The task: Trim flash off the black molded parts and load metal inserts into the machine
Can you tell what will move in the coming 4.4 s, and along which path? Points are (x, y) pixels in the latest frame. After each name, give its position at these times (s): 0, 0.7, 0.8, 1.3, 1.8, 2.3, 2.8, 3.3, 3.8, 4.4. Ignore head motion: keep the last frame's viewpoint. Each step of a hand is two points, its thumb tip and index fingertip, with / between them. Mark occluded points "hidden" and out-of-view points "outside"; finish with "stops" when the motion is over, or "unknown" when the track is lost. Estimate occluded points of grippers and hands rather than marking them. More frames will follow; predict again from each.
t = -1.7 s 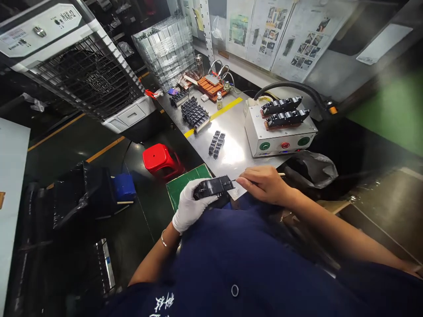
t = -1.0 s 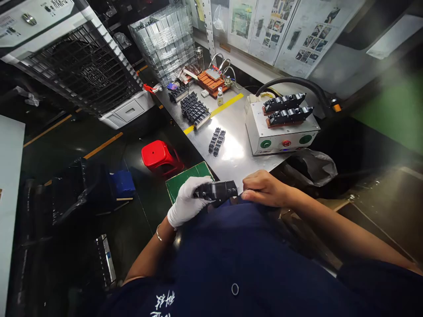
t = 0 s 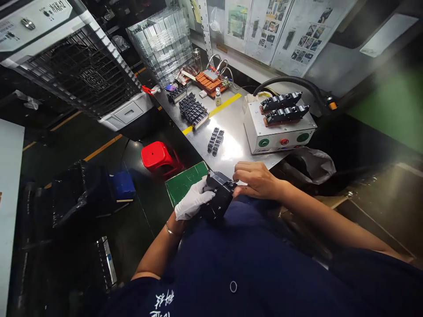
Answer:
black molded plastic part: (217, 195) (221, 202) (222, 203) (218, 198) (218, 190) (201, 175) (211, 178) (219, 183) (215, 180) (212, 180)
thin metal trimming knife: (241, 184) (242, 197) (242, 198) (244, 189) (242, 184) (236, 176) (231, 170) (244, 164) (238, 172) (240, 196)
left hand: (216, 193)/(220, 182) (220, 205)/(223, 191) (221, 207)/(224, 191) (219, 196)/(222, 186) (218, 195)/(217, 176) (204, 170)/(207, 166) (211, 174)/(218, 172) (216, 176)/(223, 174) (216, 178)/(222, 176) (219, 188)/(217, 172)
right hand: (233, 194)/(239, 186) (242, 215)/(250, 199) (242, 216)/(254, 203) (237, 198)/(249, 193) (234, 188)/(235, 185) (224, 173)/(227, 178) (233, 171)/(228, 173) (243, 166)/(243, 171) (240, 173)/(239, 178) (235, 213)/(253, 205)

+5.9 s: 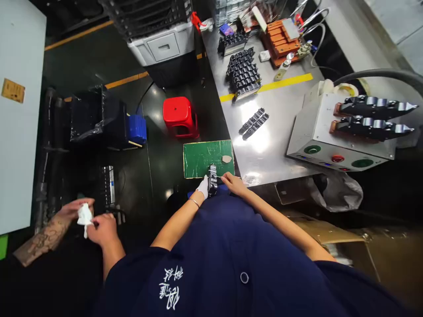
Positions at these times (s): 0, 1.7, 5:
right hand: (222, 178)/(223, 180) (187, 183)/(197, 174) (100, 140)/(115, 140)

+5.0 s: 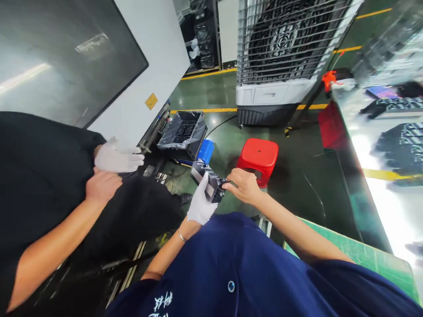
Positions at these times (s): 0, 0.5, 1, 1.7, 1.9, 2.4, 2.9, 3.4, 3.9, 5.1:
black molded plastic part: hidden (241, 143) (265, 127) (298, 122) (296, 122) (299, 110) (296, 117) (294, 112) hidden (293, 111)
thin metal trimming knife: (227, 181) (274, 143) (291, 126) (325, 129) (327, 119) (321, 111) (309, 116) (305, 116) (306, 120) (304, 121)
right hand: (222, 186)/(229, 186) (258, 139)/(259, 147) (279, 124)/(278, 134) (333, 115)/(319, 123) (328, 114)/(315, 122) (323, 105)/(307, 119) (312, 111)/(301, 120) (306, 113)/(297, 119) (312, 115)/(302, 124) (311, 117)/(300, 126)

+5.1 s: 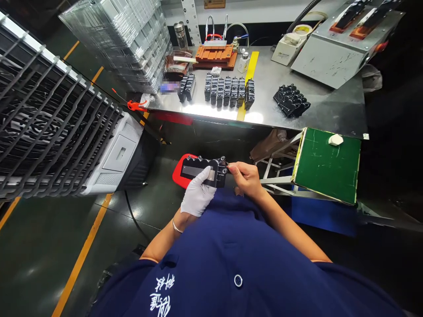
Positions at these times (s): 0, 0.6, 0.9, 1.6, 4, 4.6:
black molded plastic part: (204, 171) (191, 172) (192, 175) (188, 175) stops
thin metal trimming knife: (229, 166) (230, 176) (229, 177) (224, 183) (226, 172) (223, 181)
left hand: (209, 173)/(211, 163) (194, 173)/(192, 161) (198, 175)/(196, 163) (201, 177)/(194, 163) (203, 177)/(197, 166) (208, 177)/(204, 171)
right hand: (233, 163)/(228, 169) (231, 177)/(232, 178) (231, 179)/(234, 181) (226, 184)/(229, 189) (229, 175)/(224, 177) (224, 183)/(231, 192)

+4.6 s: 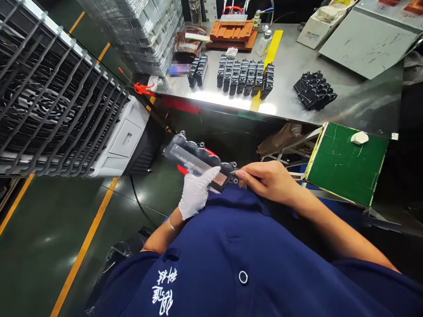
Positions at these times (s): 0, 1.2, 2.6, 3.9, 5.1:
black molded plastic part: (198, 162) (215, 156) (215, 185) (219, 188) (219, 190)
thin metal trimming knife: (237, 173) (252, 180) (242, 166) (237, 174) (238, 181)
left hand: (222, 167)/(216, 161) (218, 153)/(220, 149) (222, 167)/(224, 171) (227, 169)/(226, 173) (226, 170)/(224, 176)
right hand: (239, 175)/(243, 184) (250, 185)/(266, 190) (234, 168)/(228, 169) (239, 174)/(246, 185) (240, 180)/(255, 191)

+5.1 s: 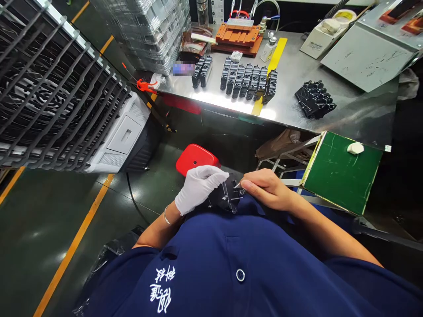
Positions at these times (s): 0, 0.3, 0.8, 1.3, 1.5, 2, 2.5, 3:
black molded plastic part: (220, 193) (221, 195) (220, 191) (220, 185) (218, 182) stops
thin metal trimming knife: (240, 185) (245, 191) (244, 186) (242, 180) (240, 173) (237, 164) (240, 164) (236, 173)
left hand: (229, 173)/(225, 179) (231, 175)/(227, 182) (227, 171)/(224, 178) (227, 162)/(223, 171) (223, 153)/(220, 167) (217, 151)/(221, 162) (217, 147)/(220, 161) (218, 150)/(217, 165)
right hand: (242, 184)/(256, 196) (247, 208)/(246, 201) (236, 200)/(248, 193) (239, 190)/(253, 191) (247, 173)/(244, 185) (239, 165)/(238, 170) (243, 166)/(240, 173) (238, 173)/(238, 184)

